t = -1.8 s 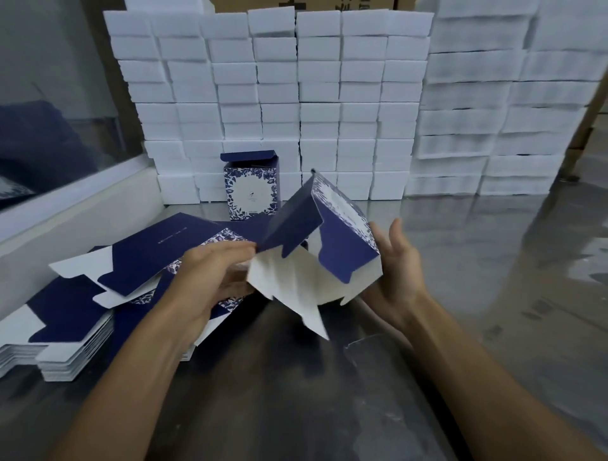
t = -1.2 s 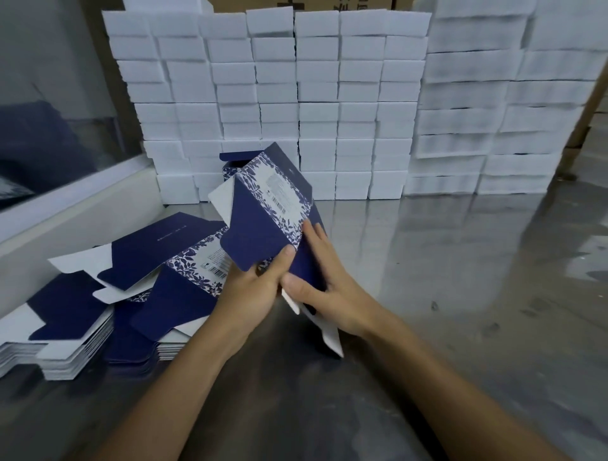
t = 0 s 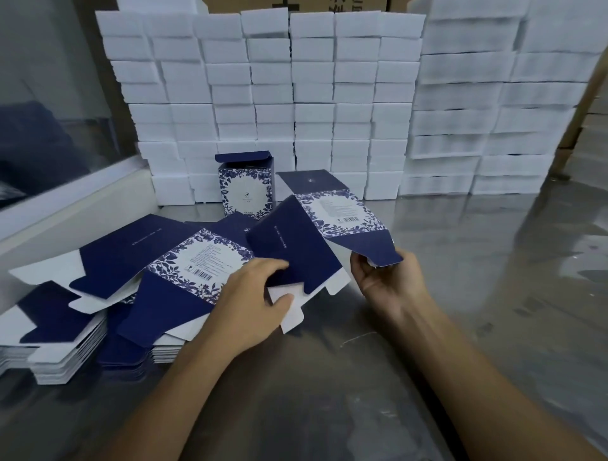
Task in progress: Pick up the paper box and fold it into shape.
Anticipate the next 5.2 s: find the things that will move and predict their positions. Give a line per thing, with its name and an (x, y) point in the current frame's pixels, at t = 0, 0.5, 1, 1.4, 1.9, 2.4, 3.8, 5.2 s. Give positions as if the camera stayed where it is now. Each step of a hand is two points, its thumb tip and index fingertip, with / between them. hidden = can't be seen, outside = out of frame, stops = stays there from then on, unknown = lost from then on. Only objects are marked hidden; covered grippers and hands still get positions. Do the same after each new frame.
navy floral paper box: (315, 228) (323, 219) (303, 227) (302, 228) (302, 224) (313, 224) (297, 231) (298, 228)
left hand: (289, 292)/(287, 258) (268, 258)/(275, 256) (258, 251)/(258, 256) (239, 232)/(247, 230) (241, 211)/(251, 215) (275, 240)/(270, 259) (256, 244)/(254, 270) (272, 249)/(266, 281)
right hand: (371, 245)/(368, 230) (371, 227)/(363, 214) (369, 217)/(360, 231) (379, 212)/(378, 204) (358, 272)/(342, 217) (344, 235)/(358, 219) (323, 247)/(338, 288) (342, 240)/(346, 263)

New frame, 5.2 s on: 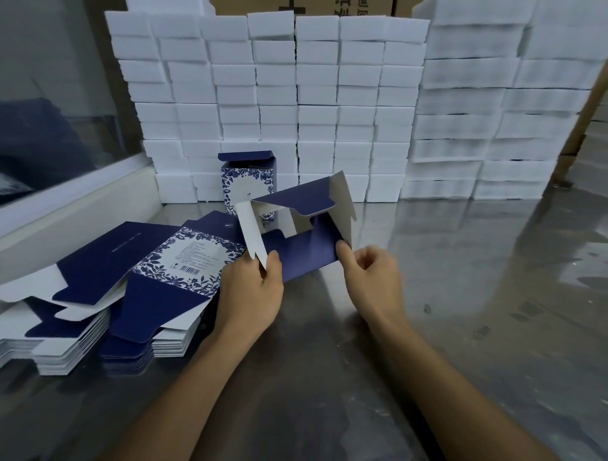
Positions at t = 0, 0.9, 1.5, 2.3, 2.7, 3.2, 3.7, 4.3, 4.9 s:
navy floral paper box: (298, 228) (292, 242) (290, 244) (291, 240) (307, 248) (303, 251) (307, 249) (310, 247) (304, 246)
left hand: (272, 248)/(265, 279) (283, 236)/(264, 239) (282, 233)/(265, 242) (280, 232)/(264, 239) (261, 232)/(277, 228) (260, 241)/(253, 261) (281, 254)/(265, 281) (288, 273)/(266, 292) (275, 244)/(271, 229)
right hand: (341, 241)/(345, 264) (327, 238)/(333, 227) (328, 247)/(333, 254) (314, 265)/(333, 232) (336, 231)/(339, 234) (327, 235)/(334, 241) (335, 232)/(339, 233) (337, 230)/(342, 231) (346, 232)/(339, 235)

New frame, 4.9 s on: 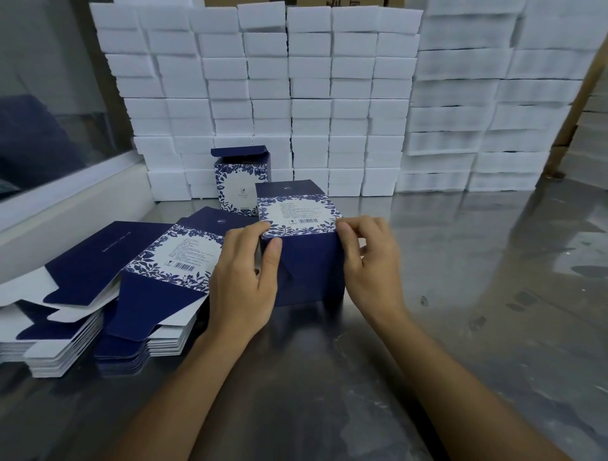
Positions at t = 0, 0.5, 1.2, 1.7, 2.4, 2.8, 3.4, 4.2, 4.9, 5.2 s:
navy floral paper box: (300, 240) (299, 239) (299, 240) (298, 235) (293, 223) (315, 226) (317, 243) (307, 231) (296, 231) (298, 231)
left hand: (271, 239)/(266, 224) (278, 238)/(276, 232) (271, 237)/(267, 231) (296, 262)/(255, 214) (295, 260)/(254, 219) (265, 240)/(271, 236) (310, 270)/(280, 246) (307, 290)/(271, 231) (310, 281)/(263, 219) (323, 277)/(262, 207)
right hand: (342, 226)/(336, 229) (301, 236)/(294, 234) (325, 232)/(327, 220) (318, 244)/(334, 211) (316, 236)/(334, 224) (341, 248)/(350, 226) (357, 209)/(327, 221) (356, 234)/(351, 258) (318, 237)/(316, 278) (323, 243)/(313, 269)

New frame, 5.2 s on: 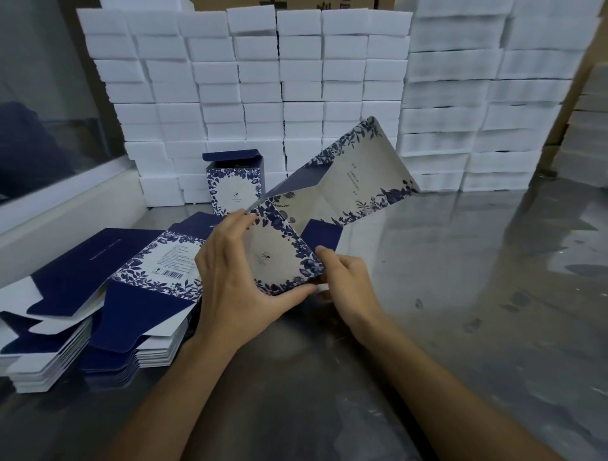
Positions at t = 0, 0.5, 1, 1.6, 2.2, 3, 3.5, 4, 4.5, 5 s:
navy floral paper box: (290, 236) (300, 223) (284, 243) (275, 236) (294, 231) (302, 259) (295, 261) (300, 265) (298, 258) (298, 256)
left hand: (316, 283)/(252, 213) (282, 242)/(267, 221) (265, 241)/(243, 224) (219, 243)/(222, 257) (273, 251)/(258, 267) (245, 232)/(247, 235) (265, 243)/(244, 217) (251, 234)/(253, 230) (261, 238)/(265, 224) (271, 242)/(273, 224)
right hand: (316, 247)/(306, 274) (352, 236)/(341, 222) (347, 226)/(336, 205) (302, 236)/(313, 199) (318, 222)/(333, 197) (353, 218)/(321, 230) (351, 222)/(344, 227) (357, 210)/(341, 229) (321, 225)/(316, 223) (292, 237)/(282, 234)

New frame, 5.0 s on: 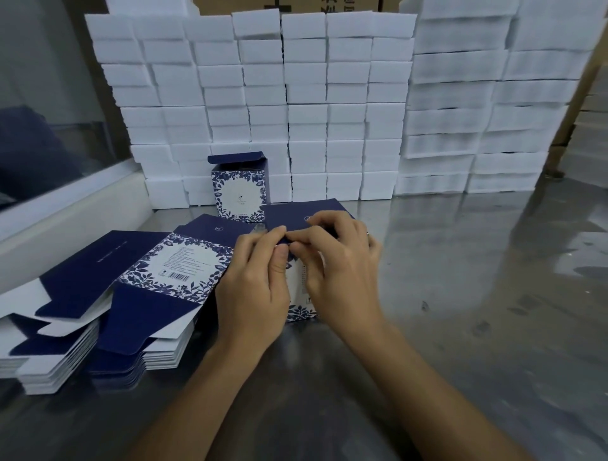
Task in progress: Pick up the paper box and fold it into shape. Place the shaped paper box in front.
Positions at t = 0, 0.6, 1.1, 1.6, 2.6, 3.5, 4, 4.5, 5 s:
navy floral paper box: (304, 259) (305, 255) (309, 262) (306, 257) (299, 263) (288, 258) (285, 243) (277, 207) (270, 188)
left hand: (277, 244)/(279, 227) (267, 240)/(270, 223) (255, 242)/(267, 227) (310, 268)/(256, 211) (283, 252)/(277, 219) (268, 240)/(272, 230) (263, 247)/(266, 219) (282, 277)/(276, 287) (285, 272)/(277, 284)
right hand: (298, 240)/(288, 237) (330, 231)/(332, 218) (361, 231)/(363, 214) (356, 242)/(353, 234) (372, 217)/(356, 205) (320, 236)/(323, 236) (305, 254)/(290, 229) (299, 229)/(291, 194) (281, 215)/(279, 173)

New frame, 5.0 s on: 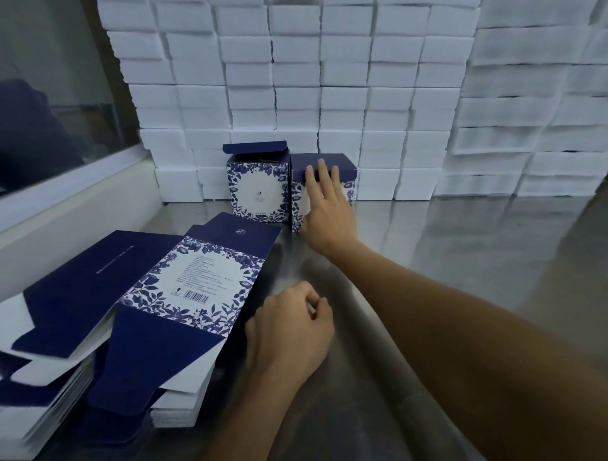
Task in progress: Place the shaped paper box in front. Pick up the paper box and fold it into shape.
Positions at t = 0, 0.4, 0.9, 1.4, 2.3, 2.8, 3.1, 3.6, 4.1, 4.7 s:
navy floral paper box: (321, 190) (337, 187) stops
navy floral paper box: (154, 274) (154, 274) (154, 274) (160, 278) (351, 263) (368, 275) (390, 266) (337, 246) (387, 267) (382, 271)
left hand: (325, 293)/(315, 307) (323, 294)/(313, 309) (288, 288)/(265, 273) (218, 285)/(211, 279) (286, 268)/(271, 243) (282, 280)/(274, 255) (338, 285)/(338, 258) (369, 296)/(339, 245) (318, 292)/(329, 259) (329, 279)/(324, 266)
right hand: (312, 216)/(311, 167) (302, 238)/(303, 245) (363, 290)/(362, 287) (391, 274)/(383, 283) (426, 260)/(412, 263) (435, 249)/(417, 254) (460, 215)/(393, 210) (367, 277)/(353, 227) (434, 265)/(421, 255) (427, 242)/(400, 218)

